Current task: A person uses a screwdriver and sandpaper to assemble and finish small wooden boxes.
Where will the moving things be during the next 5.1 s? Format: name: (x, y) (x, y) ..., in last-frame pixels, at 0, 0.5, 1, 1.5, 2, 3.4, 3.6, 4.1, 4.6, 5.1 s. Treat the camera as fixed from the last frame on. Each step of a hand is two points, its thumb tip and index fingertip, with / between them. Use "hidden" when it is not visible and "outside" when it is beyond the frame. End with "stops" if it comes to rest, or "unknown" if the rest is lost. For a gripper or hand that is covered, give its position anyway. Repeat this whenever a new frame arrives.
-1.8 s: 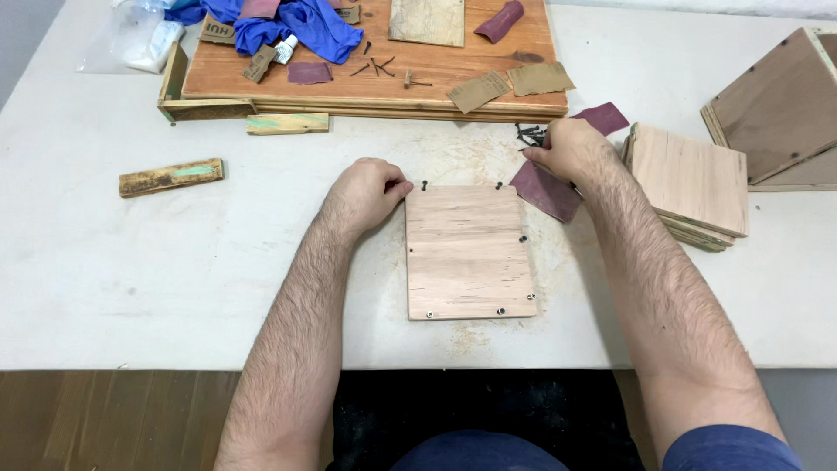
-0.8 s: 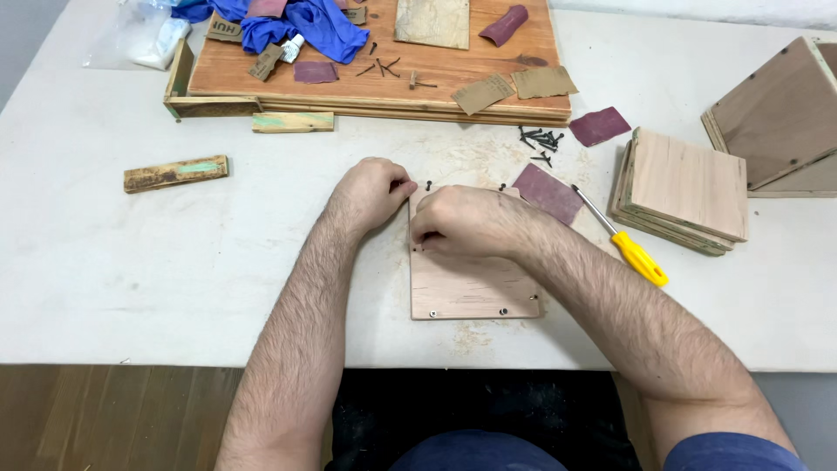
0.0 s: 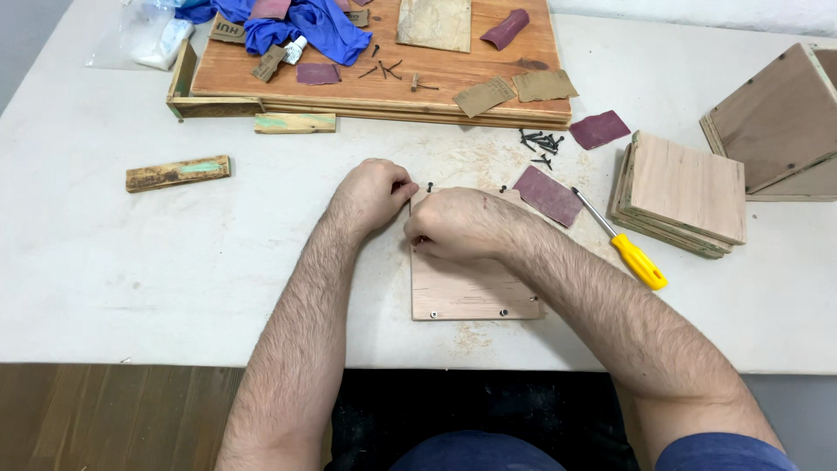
yellow-handled screwdriver: (621, 243) (621, 243) (621, 243) (621, 243) (621, 243) (621, 243) (635, 245) (707, 218) (467, 117) (454, 121)
left hand: (413, 188)/(410, 190) (411, 187)/(410, 189) (413, 188)/(410, 189) (412, 187)/(411, 188) (412, 186)/(408, 189) (415, 186)/(403, 193) (415, 187)/(403, 194) (415, 187)/(404, 193) (427, 195)/(433, 185) (431, 193)/(429, 187)
right hand: (417, 250)/(421, 244) (414, 250)/(423, 242) (418, 255)/(417, 245) (416, 253)/(421, 245) (417, 254)/(415, 241) (598, 255)/(628, 246) (625, 259)/(655, 267) (621, 216)/(638, 203) (447, 103)/(471, 98) (439, 102)/(463, 97)

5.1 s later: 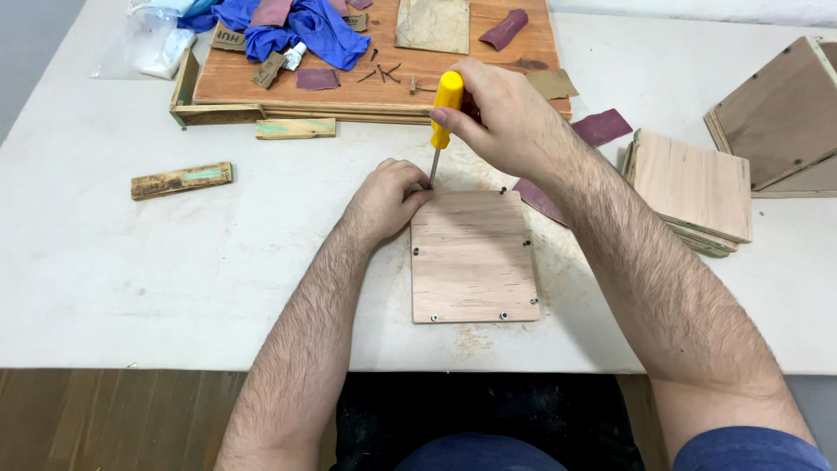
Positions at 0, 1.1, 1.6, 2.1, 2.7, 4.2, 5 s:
yellow-handled screwdriver: (442, 128) (441, 131) (453, 134) (450, 134) (453, 142) (448, 144) (539, 113)
left hand: (430, 196)/(429, 189) (440, 218)/(422, 191) (441, 217)/(423, 191) (441, 215)/(423, 191) (440, 214)/(422, 191) (412, 170)/(414, 184) (428, 180)/(420, 192)
right hand: (434, 106)/(458, 101) (458, 110)/(426, 95) (460, 120)/(443, 112) (448, 125)/(438, 109) (435, 134)/(475, 114) (416, 126)/(494, 110) (537, 90)/(573, 94)

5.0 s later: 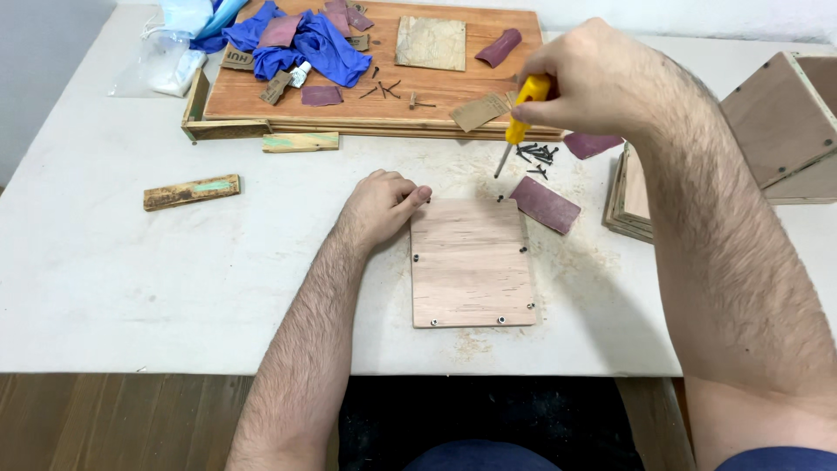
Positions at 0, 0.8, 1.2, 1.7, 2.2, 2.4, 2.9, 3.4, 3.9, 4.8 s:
yellow-handled screwdriver: (519, 124) (530, 147) (529, 156) (533, 152) (533, 152) (531, 147) (550, 139) (573, 210) (571, 210) (569, 219)
right hand: (527, 105)/(561, 108) (536, 131)/(553, 141) (518, 144)/(571, 139) (552, 138)/(535, 137) (533, 150)/(564, 144) (548, 135)/(522, 103) (559, 125)/(591, 133) (595, 193)/(596, 191) (584, 199)/(591, 188) (571, 207)/(627, 204)

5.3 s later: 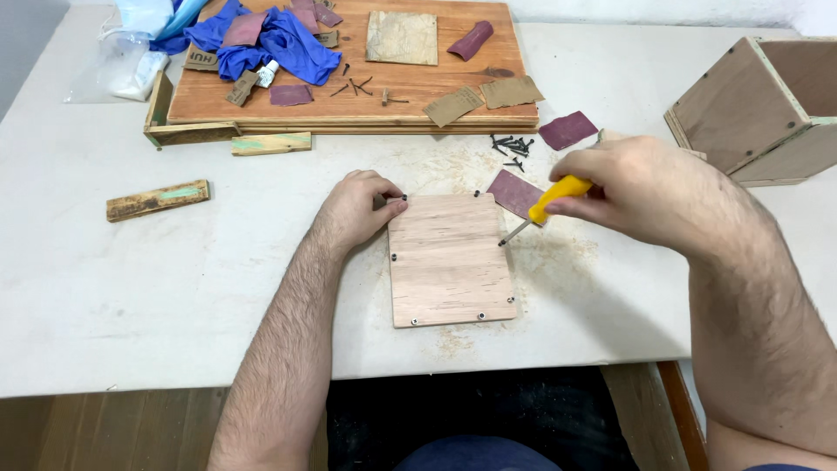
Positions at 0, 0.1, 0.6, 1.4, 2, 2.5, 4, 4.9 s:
yellow-handled screwdriver: (543, 209) (543, 212) (544, 212) (574, 242) (553, 270) (552, 272) (555, 279) (546, 297)
right hand: (559, 206)/(547, 193) (543, 207)/(594, 197) (547, 216)/(616, 205) (585, 247)/(599, 193) (562, 274)/(558, 229) (557, 283)/(553, 233) (549, 278)/(626, 273) (559, 301)/(570, 272)

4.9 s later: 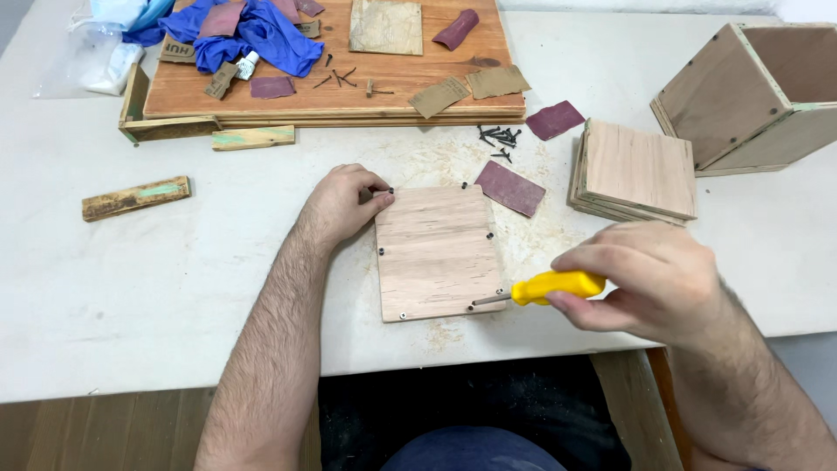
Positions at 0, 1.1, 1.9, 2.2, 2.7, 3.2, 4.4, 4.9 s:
plywood panel with screws: (439, 253) (440, 253) (438, 253) (439, 254) (436, 254) (435, 252) (440, 228) (474, 233)
yellow-handled screwdriver: (535, 289) (505, 297) (510, 288) (580, 242) (587, 246) (596, 244) stops
black screw: (381, 251) (381, 251) (381, 251) (381, 251) (381, 251) (381, 251) (426, 302) hidden
left hand: (391, 199)/(388, 193) (392, 198)/(389, 192) (392, 198)/(388, 188) (391, 199)/(388, 194) (386, 202)/(375, 195) (384, 202)/(369, 195) (411, 262)/(376, 245) (493, 295)/(457, 256)
right hand: (548, 293)/(560, 264) (506, 303)/(518, 282) (488, 281)/(546, 288) (623, 225)/(622, 231) (619, 272)/(627, 255) (478, 326)/(498, 260) (472, 240)/(469, 198) (483, 221)/(474, 187)

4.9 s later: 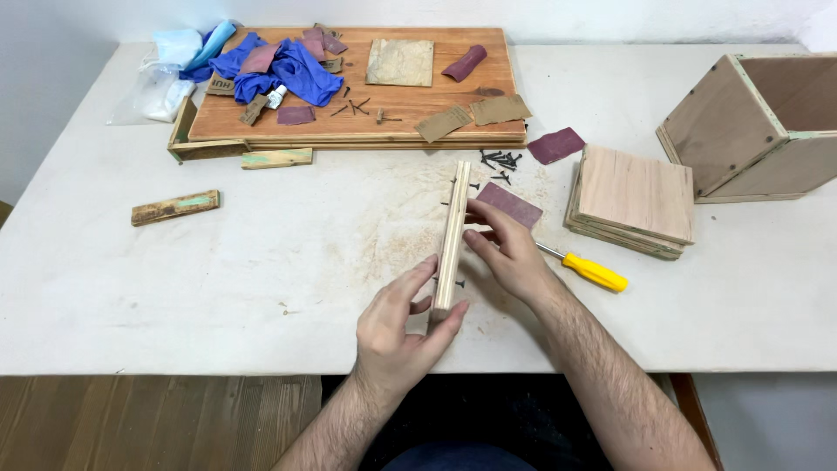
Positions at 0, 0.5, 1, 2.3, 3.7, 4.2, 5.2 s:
plywood panel with screws: (451, 245) (460, 244) (459, 244) (461, 246) (475, 248) (490, 254) (428, 265)
left hand: (460, 301)/(423, 262) (470, 308)/(441, 275) (465, 305)/(439, 277) (480, 313)/(445, 282) (497, 323)/(460, 280) (500, 331)/(483, 285) (441, 332)/(403, 256)
right hand: (466, 235)/(460, 204) (476, 288)/(469, 296) (469, 291)/(464, 281) (480, 290)/(479, 285) (502, 297)/(500, 277) (514, 334)/(535, 259) (446, 347)/(438, 298)

